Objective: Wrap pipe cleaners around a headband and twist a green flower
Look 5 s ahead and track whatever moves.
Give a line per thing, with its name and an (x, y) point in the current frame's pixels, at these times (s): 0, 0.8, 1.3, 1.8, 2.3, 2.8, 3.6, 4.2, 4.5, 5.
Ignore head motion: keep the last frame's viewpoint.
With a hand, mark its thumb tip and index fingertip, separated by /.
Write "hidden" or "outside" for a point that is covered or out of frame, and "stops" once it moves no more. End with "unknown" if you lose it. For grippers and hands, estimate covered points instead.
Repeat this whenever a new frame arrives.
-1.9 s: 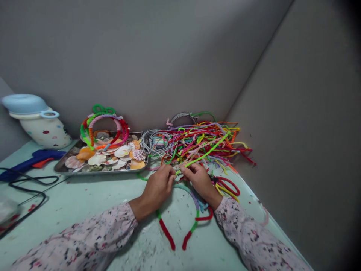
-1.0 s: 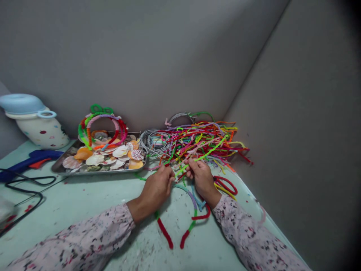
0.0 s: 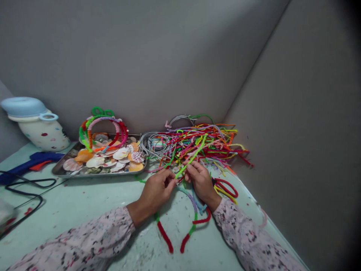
lime green pipe cleaner: (193, 158) (194, 159) (195, 161) (193, 163) (181, 175) (180, 178) (165, 210) (160, 209) (160, 214) (156, 217)
left hand: (176, 180)/(175, 182) (178, 183)/(178, 183) (176, 180)/(176, 186) (178, 182)/(177, 188) (183, 179)/(180, 188) (181, 179)/(181, 187) (185, 182)/(182, 188) (182, 179)/(178, 187) stops
right hand: (189, 165)/(183, 165) (187, 164)/(185, 169) (191, 162)/(186, 165) (192, 162)/(189, 167) (183, 171)/(180, 173) (194, 160)/(191, 164) (185, 168)/(180, 171) (189, 164)/(186, 166) (184, 169)/(179, 169) (183, 169)/(181, 174)

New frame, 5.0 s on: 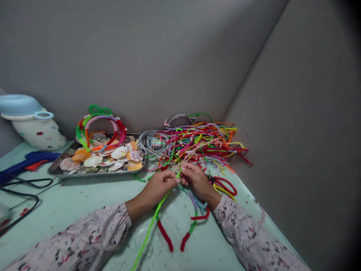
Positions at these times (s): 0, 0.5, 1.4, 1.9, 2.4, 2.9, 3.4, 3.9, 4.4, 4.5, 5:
lime green pipe cleaner: (155, 216) (155, 215) (154, 218) (159, 217) (161, 221) stops
left hand: (181, 179)/(176, 185) (179, 176)/(176, 182) (178, 177)/(175, 183) (177, 174)/(175, 182) (174, 175)/(174, 177) (173, 176)/(174, 178) (174, 174)/(173, 177) (175, 175)/(174, 178) stops
right hand: (182, 168)/(180, 172) (181, 167)/(180, 175) (179, 170)/(178, 173) (179, 172)/(179, 174) (177, 178)/(176, 180) (176, 177)/(176, 179) (175, 179)/(174, 181) (177, 175)/(175, 175) (176, 177)/(176, 177) stops

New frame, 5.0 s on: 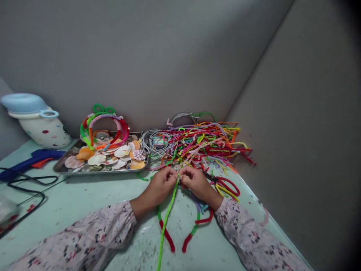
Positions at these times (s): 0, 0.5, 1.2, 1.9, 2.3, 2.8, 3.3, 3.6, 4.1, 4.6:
lime green pipe cleaner: (165, 221) (165, 221) (151, 221) stops

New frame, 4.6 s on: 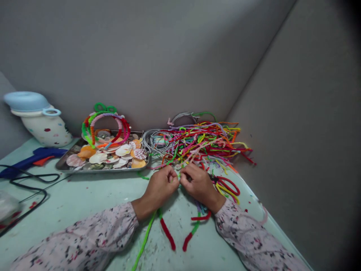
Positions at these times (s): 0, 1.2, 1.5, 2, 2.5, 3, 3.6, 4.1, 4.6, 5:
lime green pipe cleaner: (151, 223) (153, 221) (151, 216) (153, 222) (153, 222) (153, 223) (156, 221) (155, 215) (149, 212) (150, 211)
left hand: (175, 179)/(176, 180) (181, 178)/(180, 180) (181, 178)/(180, 181) (177, 179)/(178, 179) (179, 178)/(179, 179) (176, 177)/(177, 176) (178, 178)/(179, 178) (181, 176)/(180, 178) (184, 177)/(182, 180) (183, 178)/(182, 180)
right hand: (184, 175)/(181, 177) (185, 169)/(185, 171) (186, 168)/(184, 168) (183, 166)/(189, 180) (183, 165)/(184, 175) (183, 167)/(185, 174) (185, 168)/(186, 171) (183, 169)/(181, 168) (185, 170)/(185, 174) (186, 169)/(185, 171)

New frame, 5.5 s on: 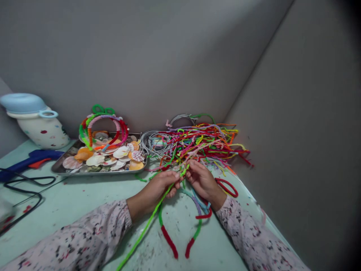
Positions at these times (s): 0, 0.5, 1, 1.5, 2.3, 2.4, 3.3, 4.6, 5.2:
lime green pipe cleaner: (156, 209) (155, 213) (156, 212) (156, 211) (170, 187) (170, 186) (220, 174) (200, 184) (197, 174)
left hand: (181, 174)/(182, 182) (183, 178)/(181, 183) (184, 178)/(182, 183) (182, 176)/(182, 181) (180, 176)/(180, 181) (179, 174)/(179, 180) (176, 202)/(179, 213) (170, 204)/(171, 208) (170, 195)/(171, 204)
right hand: (190, 164)/(189, 164) (188, 165)/(186, 168) (189, 164)/(186, 165) (184, 169)/(181, 168) (191, 162)/(187, 162) (184, 169)/(182, 172) (223, 168)/(222, 173) (206, 192)/(204, 191) (179, 195)/(169, 189)

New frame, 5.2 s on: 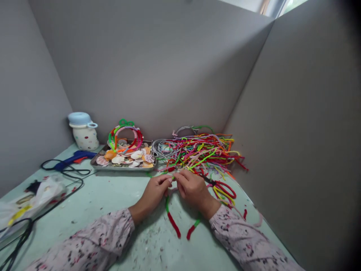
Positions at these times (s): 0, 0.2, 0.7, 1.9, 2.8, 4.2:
lime green pipe cleaner: (193, 166) (196, 160) (195, 166) (193, 167) (193, 168) (226, 147)
left hand: (174, 179)/(175, 187) (174, 170)/(177, 174) (169, 168)/(172, 169) (167, 168)/(169, 170) (170, 168)/(171, 170) (173, 171)/(179, 170)
right hand: (180, 181)/(173, 176) (180, 171)/(176, 168) (176, 171)/(174, 170) (177, 172)/(174, 168) (179, 172)/(175, 169) (238, 133)/(236, 132)

